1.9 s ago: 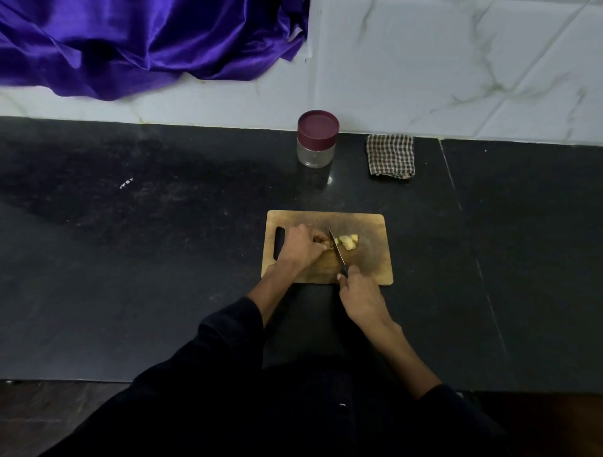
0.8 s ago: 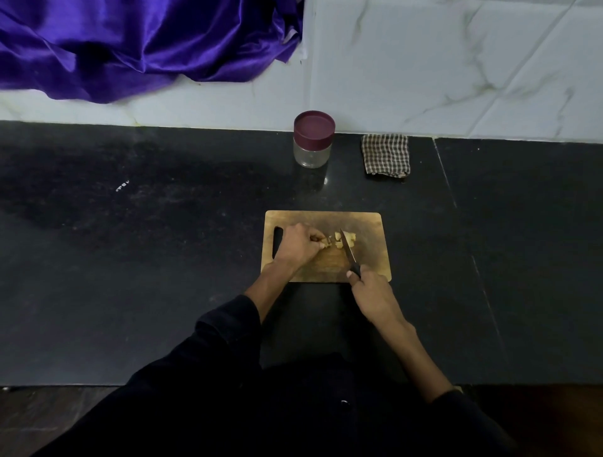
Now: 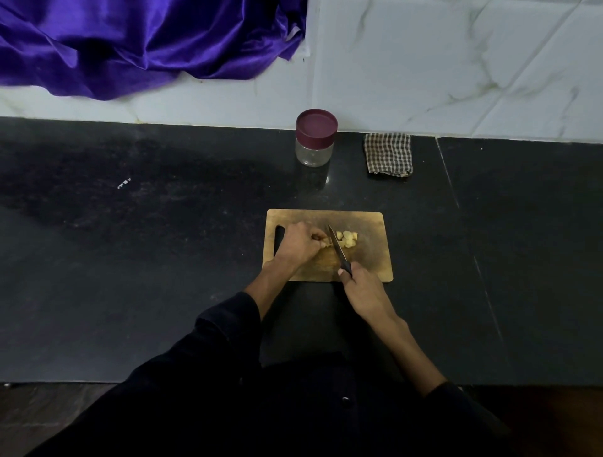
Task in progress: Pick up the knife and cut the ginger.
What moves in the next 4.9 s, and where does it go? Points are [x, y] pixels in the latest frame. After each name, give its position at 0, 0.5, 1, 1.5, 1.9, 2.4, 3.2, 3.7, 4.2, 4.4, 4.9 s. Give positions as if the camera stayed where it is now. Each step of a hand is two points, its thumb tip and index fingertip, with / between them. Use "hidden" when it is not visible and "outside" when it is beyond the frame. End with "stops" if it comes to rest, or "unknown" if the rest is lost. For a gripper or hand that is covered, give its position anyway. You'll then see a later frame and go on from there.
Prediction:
small black-handled knife: [343, 258] [341, 255] [336, 247] [339, 255] [342, 263] [346, 258] [340, 255] [337, 248] [337, 251] [334, 246] [343, 267]
right hand: [339, 268]/[341, 273] [337, 266]/[340, 270] [332, 258]/[336, 259] [335, 264]/[338, 266] [340, 273]/[343, 278] [342, 269]/[343, 274] [336, 265]/[339, 268] [333, 258]/[337, 261] [334, 261]/[336, 262] [333, 256]/[334, 256] [340, 276]/[343, 279]

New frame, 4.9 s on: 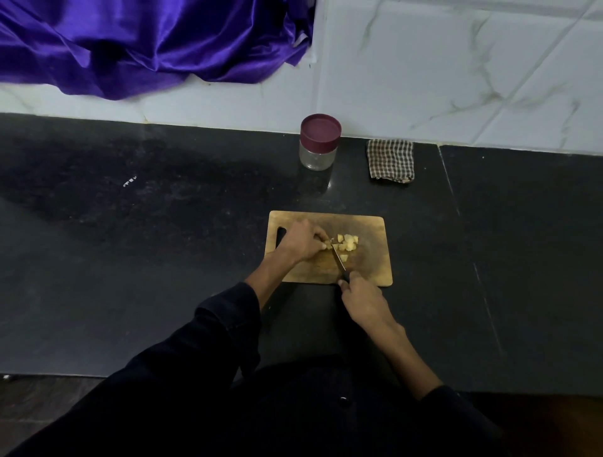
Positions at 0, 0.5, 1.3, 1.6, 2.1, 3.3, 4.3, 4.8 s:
small black-handled knife: [343, 269] [342, 264] [338, 266] [341, 271] [348, 267] [334, 251] [342, 266] [348, 258]
right hand: [340, 278]/[343, 281] [339, 273]/[341, 278] [334, 276]/[337, 281] [339, 281]/[342, 287] [344, 276]/[346, 282] [331, 262]/[333, 263] [340, 276]/[343, 280] [344, 266]/[346, 271]

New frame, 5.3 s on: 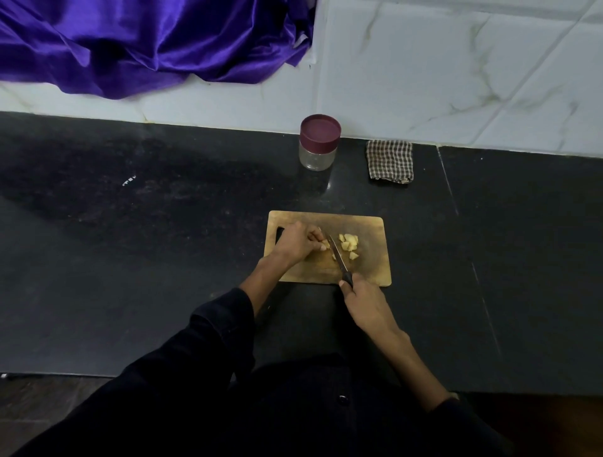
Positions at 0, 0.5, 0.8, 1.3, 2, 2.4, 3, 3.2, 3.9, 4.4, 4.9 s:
small black-handled knife: [345, 269] [349, 269] [340, 264] [337, 259] [336, 259] [334, 255] [339, 261] [338, 259] [344, 271] stops
right hand: [341, 281]/[343, 285] [345, 279]/[347, 284] [335, 273]/[338, 276] [334, 268]/[338, 269] [335, 271]/[339, 270] [333, 264]/[335, 264] [336, 272]/[340, 272] [335, 271]/[339, 270] [339, 281]/[343, 284] stops

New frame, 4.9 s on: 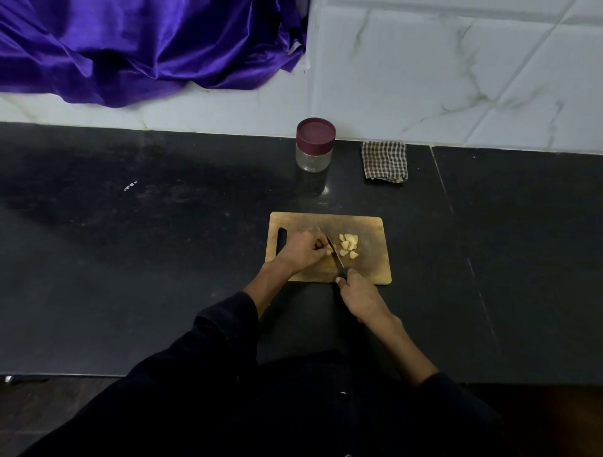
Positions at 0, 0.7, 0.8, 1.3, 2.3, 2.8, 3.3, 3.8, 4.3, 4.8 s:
small black-handled knife: [341, 268] [344, 266] [347, 265] [340, 259] [336, 254] [339, 263] [334, 257] [342, 270] [351, 263] [340, 262]
right hand: [337, 276]/[339, 282] [341, 274]/[339, 281] [344, 273]/[341, 278] [336, 268]/[338, 271] [333, 263]/[336, 263] [336, 273]/[341, 274] [332, 267]/[336, 267] [339, 280]/[343, 283] [346, 271]/[348, 277] [336, 270]/[338, 273]

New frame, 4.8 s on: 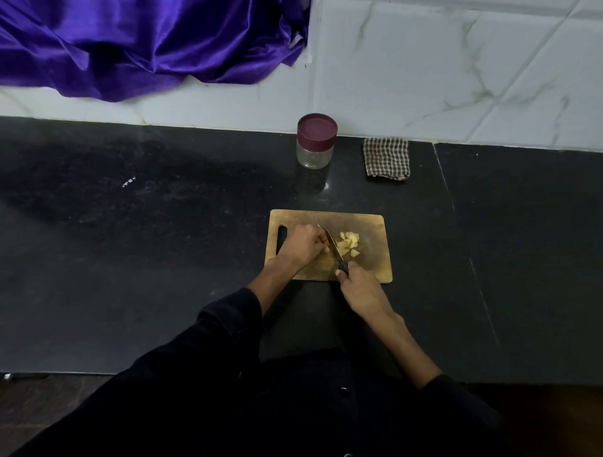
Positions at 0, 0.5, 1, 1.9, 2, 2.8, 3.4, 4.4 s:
small black-handled knife: [341, 260] [343, 259] [339, 255] [338, 258] [336, 258] [339, 256] [336, 253] [332, 251]

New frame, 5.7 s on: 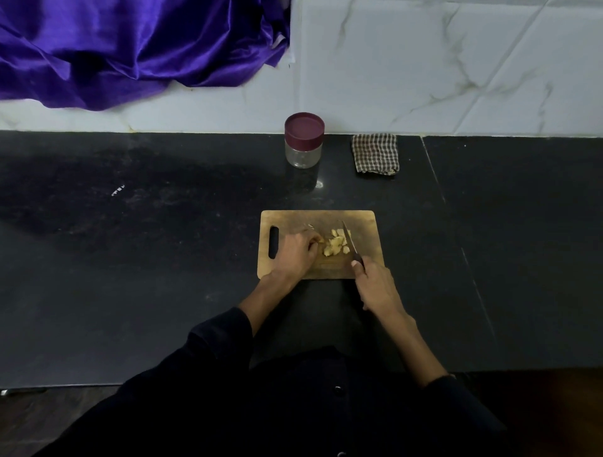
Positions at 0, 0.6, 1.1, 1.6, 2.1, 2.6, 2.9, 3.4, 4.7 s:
small black-handled knife: [356, 254] [354, 255] [320, 245] [318, 244] [334, 249] [352, 252] [360, 252] [352, 248] [357, 243]
pile of ginger slices: [337, 242] [337, 242] [307, 230] [298, 227] stops
left hand: [315, 243]/[321, 241] [329, 265]/[334, 252] [307, 257]/[307, 242] [288, 252]/[293, 244] [290, 254]/[298, 244] [302, 262]/[309, 258] [313, 265]/[318, 262] [308, 265]/[310, 256] [335, 250]/[338, 239]
right hand: [354, 261]/[354, 264] [349, 266]/[353, 256] [316, 257]/[318, 249] [315, 253]/[317, 241] [330, 258]/[331, 246] [350, 262]/[350, 244] [361, 265]/[359, 246] [354, 257]/[349, 245] [359, 252]/[352, 243]

